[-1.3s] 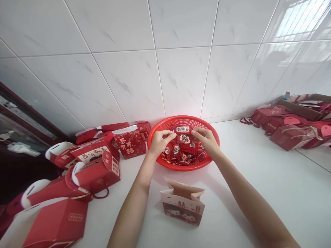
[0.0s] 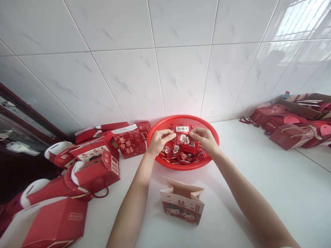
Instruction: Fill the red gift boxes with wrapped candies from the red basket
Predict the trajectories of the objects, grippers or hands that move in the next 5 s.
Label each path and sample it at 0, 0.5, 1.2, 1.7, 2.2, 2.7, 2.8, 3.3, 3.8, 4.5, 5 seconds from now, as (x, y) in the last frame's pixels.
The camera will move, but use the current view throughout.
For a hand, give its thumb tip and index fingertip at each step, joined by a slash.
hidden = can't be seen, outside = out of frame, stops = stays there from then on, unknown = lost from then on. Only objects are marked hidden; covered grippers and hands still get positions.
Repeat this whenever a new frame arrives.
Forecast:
red candy packet with round white label: (184, 139) (183, 142) (176, 134) (176, 134) (178, 138) (178, 139) (178, 139) (177, 139) (176, 138) (177, 138) (176, 135)
red candy packet with rectangular white label: (182, 130) (179, 133) (170, 128) (171, 128) (174, 130) (176, 132) (176, 132) (176, 132) (174, 130) (176, 132) (169, 126)
small red and gold wrapped candy: hidden hidden hidden (183, 153) (182, 140) (183, 140) (183, 139) (184, 139) (183, 136) (182, 135) (177, 128)
left hand: (177, 134)/(176, 138) (184, 138)/(182, 139) (176, 130)/(175, 132) (176, 130)/(176, 132) (180, 133)/(179, 135) (183, 137)/(182, 136) (182, 137)/(182, 134) (182, 136)/(182, 134) (181, 134)/(180, 133) (183, 137)/(180, 139) (176, 129)/(173, 137)
right hand: (188, 132)/(191, 136) (186, 134)/(190, 139) (187, 158)/(179, 161) (185, 158)/(188, 164) (183, 140)/(184, 142) (184, 137)/(186, 140) (183, 140)/(184, 137) (182, 140)/(182, 137) (182, 139)/(183, 131) (184, 137)/(183, 132) (186, 156)/(185, 155)

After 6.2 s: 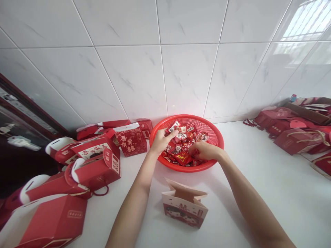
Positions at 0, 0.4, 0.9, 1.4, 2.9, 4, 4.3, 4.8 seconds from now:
red candy packet with round white label: (180, 136) (180, 135) (171, 129) (173, 129) (175, 130) stops
red candy packet with rectangular white label: (174, 127) (172, 125) (162, 122) (164, 122) stops
small red and gold wrapped candy: (183, 130) (181, 128) (172, 121) (174, 122) (176, 123) stops
left hand: (181, 131)/(178, 138) (178, 129)/(175, 134) (170, 123)/(168, 128) (172, 124)/(169, 131) (173, 125)/(171, 131) stops
right hand: (198, 157)/(189, 158) (197, 141)/(190, 133) (197, 143)/(193, 139) (195, 165)/(188, 162) (189, 145)/(186, 147) (200, 148)/(194, 148) (198, 141)/(191, 142) (197, 150)/(190, 143)

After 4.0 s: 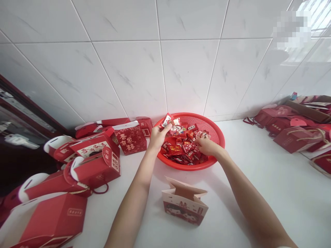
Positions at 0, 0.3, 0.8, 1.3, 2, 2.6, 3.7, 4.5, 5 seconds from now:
red candy packet with round white label: (175, 129) (175, 129) (175, 129) (176, 129) (174, 133) (172, 139) (166, 177) (149, 193) (149, 195)
red candy packet with rectangular white label: (166, 121) (166, 121) (166, 121) (166, 121) (166, 121) (165, 123) (168, 158) (154, 176) (154, 177)
small red and gold wrapped candy: (176, 122) (176, 122) (176, 122) (177, 123) (177, 122) (179, 129) (179, 170) (184, 189) (181, 188)
red candy packet with pale spots: hidden hidden (189, 145) (189, 145) (187, 142) (188, 185) hidden hidden hidden
left hand: (174, 124)/(171, 131) (174, 124)/(171, 130) (174, 124)/(171, 130) (175, 124)/(172, 130) (174, 124)/(172, 130) (172, 131)/(169, 135) (172, 171)/(180, 165) (155, 186)/(167, 182) (155, 189)/(168, 186)
right hand: (200, 146)/(194, 146) (198, 139)/(191, 140) (197, 148)/(190, 141) unknown

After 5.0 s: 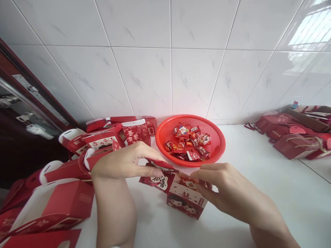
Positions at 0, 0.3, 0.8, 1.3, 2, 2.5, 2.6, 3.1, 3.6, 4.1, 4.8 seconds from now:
paper gift box with cartoon wedding couple: (187, 198) (187, 198) (187, 198) (187, 198) (187, 198) (187, 198) (187, 198) (185, 175) (186, 178) (185, 177) (178, 166)
red candy packet with round white label: (159, 180) (179, 160) (193, 178) (191, 180) hidden hidden hidden hidden hidden hidden hidden
red candy packet with rectangular white label: (163, 166) (173, 145) (164, 162) (171, 179) (185, 164) (195, 162) (196, 161) (197, 161) hidden hidden hidden
left hand: (164, 176)/(174, 174) (180, 155)/(185, 148) (169, 175)/(181, 170) (175, 193)/(193, 188) (187, 178)/(194, 172) (182, 160)/(178, 167) (183, 165)/(179, 166) (183, 157)/(181, 163) (184, 158)/(180, 163) (182, 155)/(178, 161) (182, 138)/(180, 144)
right hand: (194, 177)/(196, 190) (188, 177)/(193, 172) (199, 170)/(203, 182) (194, 173)/(199, 185) (195, 174)/(193, 168) (203, 162)/(199, 164) (203, 161)/(199, 163) (204, 159)/(201, 163) (197, 159)/(195, 164) (199, 162)/(199, 157) (193, 163)/(209, 161)

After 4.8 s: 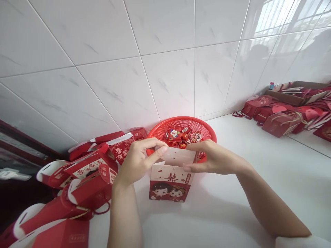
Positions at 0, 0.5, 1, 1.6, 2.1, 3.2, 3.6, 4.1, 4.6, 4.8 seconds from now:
paper gift box with cartoon wedding couple: (172, 177) (177, 172) (182, 163) (180, 164) (170, 171) (174, 168) (173, 166) (173, 164) (174, 167) (177, 180)
left hand: (167, 147)/(168, 154) (167, 139)/(168, 144) (174, 146)/(174, 143) (173, 142)/(162, 152) (168, 138)/(168, 133) (167, 135)/(170, 140) (166, 133)/(167, 142) (166, 133)/(167, 142) (168, 134)/(170, 141) (174, 137)/(175, 145)
right hand: (184, 171)/(200, 164) (185, 149)/(192, 154) (189, 132)/(195, 141) (190, 131)/(191, 136) (191, 136)/(183, 137) (189, 136)/(188, 134) (192, 133)/(197, 137) (189, 134)/(188, 134) (189, 135)/(196, 147) (197, 141)/(207, 155)

